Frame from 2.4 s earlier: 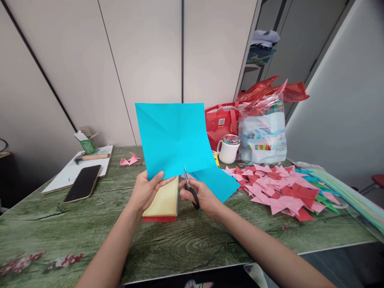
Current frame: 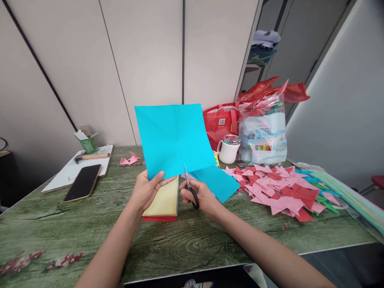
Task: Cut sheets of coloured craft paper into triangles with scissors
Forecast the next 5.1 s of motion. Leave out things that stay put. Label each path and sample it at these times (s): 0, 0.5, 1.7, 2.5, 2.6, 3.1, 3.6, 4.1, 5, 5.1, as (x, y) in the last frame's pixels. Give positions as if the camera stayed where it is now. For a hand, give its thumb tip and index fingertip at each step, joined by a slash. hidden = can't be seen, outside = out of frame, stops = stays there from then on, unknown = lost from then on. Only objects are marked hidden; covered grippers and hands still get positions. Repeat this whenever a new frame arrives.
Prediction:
creased turquoise paper sheet: (175, 141) (175, 141) (181, 144) (180, 144) (180, 144) (180, 145) (179, 144) (186, 146) stops
left hand: (166, 171)/(166, 166) (165, 171)/(166, 166) (168, 174)/(170, 165) (169, 174)/(170, 169) (169, 174)/(170, 169) (169, 175)/(170, 169) (169, 174)/(170, 167) (172, 177)/(174, 168) stops

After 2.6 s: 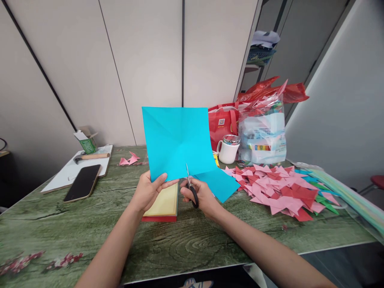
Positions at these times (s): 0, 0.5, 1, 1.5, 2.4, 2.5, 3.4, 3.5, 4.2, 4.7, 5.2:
creased turquoise paper sheet: (180, 144) (179, 145) (179, 144) (185, 146) (184, 146) (184, 146) (180, 147) (179, 149) (176, 156) stops
left hand: (169, 174)/(170, 169) (169, 175)/(170, 169) (169, 174)/(170, 167) (171, 177)/(174, 168) (171, 177)/(174, 168) (171, 177)/(174, 168) (170, 179)/(170, 166) (166, 175)/(167, 164) stops

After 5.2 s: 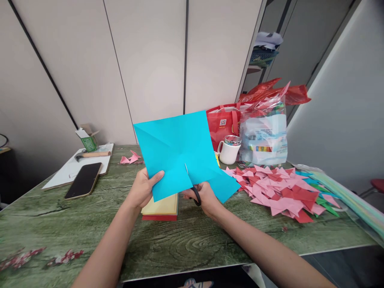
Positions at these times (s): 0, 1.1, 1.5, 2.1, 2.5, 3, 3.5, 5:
creased turquoise paper sheet: (179, 156) (180, 156) (172, 156) (172, 157) (179, 161) (181, 163) (173, 157) (177, 161)
left hand: (164, 172)/(166, 164) (165, 172)/(166, 163) (161, 166)/(160, 161) (157, 166)/(157, 161) (163, 168)/(162, 166) (167, 170)/(165, 168) (161, 168)/(159, 166) (164, 170)/(163, 165)
right hand: (182, 193)/(185, 193) (181, 191)/(187, 198) (180, 195)/(183, 198) (192, 194)/(180, 177) (186, 197)/(179, 188) (182, 196)/(182, 192) (181, 196)/(179, 192) (184, 196)/(178, 182)

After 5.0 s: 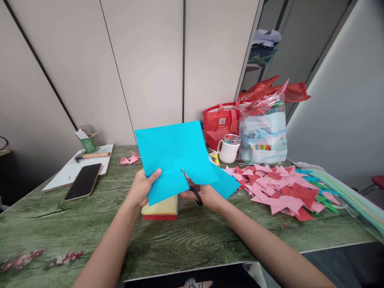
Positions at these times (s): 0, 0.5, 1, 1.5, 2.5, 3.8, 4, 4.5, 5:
creased turquoise paper sheet: (176, 161) (182, 163) (159, 151) (185, 176) (188, 171) (175, 157) (175, 154) (171, 153) (181, 156)
black-handled scissors: (191, 187) (192, 185) (203, 195) (229, 155) (225, 156) (222, 160) (222, 163) (196, 183) (194, 187)
left hand: (163, 170)/(162, 165) (167, 171)/(165, 165) (150, 162)/(148, 156) (166, 178)/(168, 167) (168, 174)/(171, 172) (161, 168)/(163, 166) (161, 169)/(163, 166) (158, 166)/(159, 164) (166, 169)/(165, 167)
right hand: (183, 196)/(178, 182) (182, 194)/(179, 184) (202, 210)/(193, 201) (221, 153)/(222, 151) (213, 160)/(218, 155) (208, 164)/(214, 160) (208, 162)/(214, 159) (189, 190)/(183, 178) (182, 197)/(183, 190)

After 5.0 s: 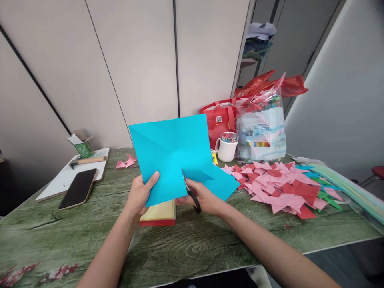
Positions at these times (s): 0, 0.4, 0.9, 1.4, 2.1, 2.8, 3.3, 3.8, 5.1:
creased turquoise paper sheet: (176, 158) (181, 160) (183, 162) (183, 161) (183, 162) (183, 162) (183, 163) (183, 162) (186, 165)
black-handled scissors: (190, 191) (192, 189) (192, 189) (192, 189) (193, 190) (193, 190) (193, 189) (193, 189) (193, 183)
left hand: (161, 173)/(161, 171) (165, 176)/(165, 174) (166, 178)/(167, 175) (167, 177)/(167, 175) (167, 177)/(167, 176) (167, 177)/(167, 176) (167, 177)/(168, 176) (166, 178)/(167, 175) (169, 182)/(171, 177)
right hand: (179, 202)/(180, 195) (179, 198)/(177, 186) (180, 198)/(177, 186) (180, 195)/(177, 186) (179, 196)/(178, 186) (179, 196)/(177, 186) (179, 196)/(176, 186) (180, 193)/(178, 189) (181, 191)/(179, 183)

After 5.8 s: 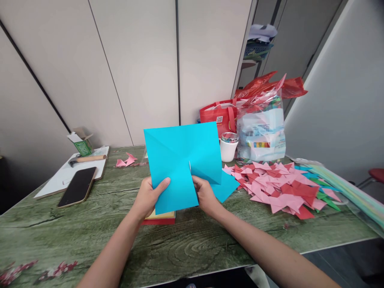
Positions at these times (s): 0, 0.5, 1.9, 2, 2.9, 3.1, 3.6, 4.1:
creased turquoise paper sheet: (186, 164) (186, 164) (182, 170) stops
black-handled scissors: (194, 182) (194, 185) (190, 188) (191, 188) stops
left hand: (170, 180)/(171, 176) (168, 180)/(170, 177) (162, 174)/(164, 175) (163, 175)/(165, 176) (165, 176)/(166, 174) stops
right hand: (183, 188)/(179, 182) (182, 189)/(178, 182) (179, 195)/(177, 188) stops

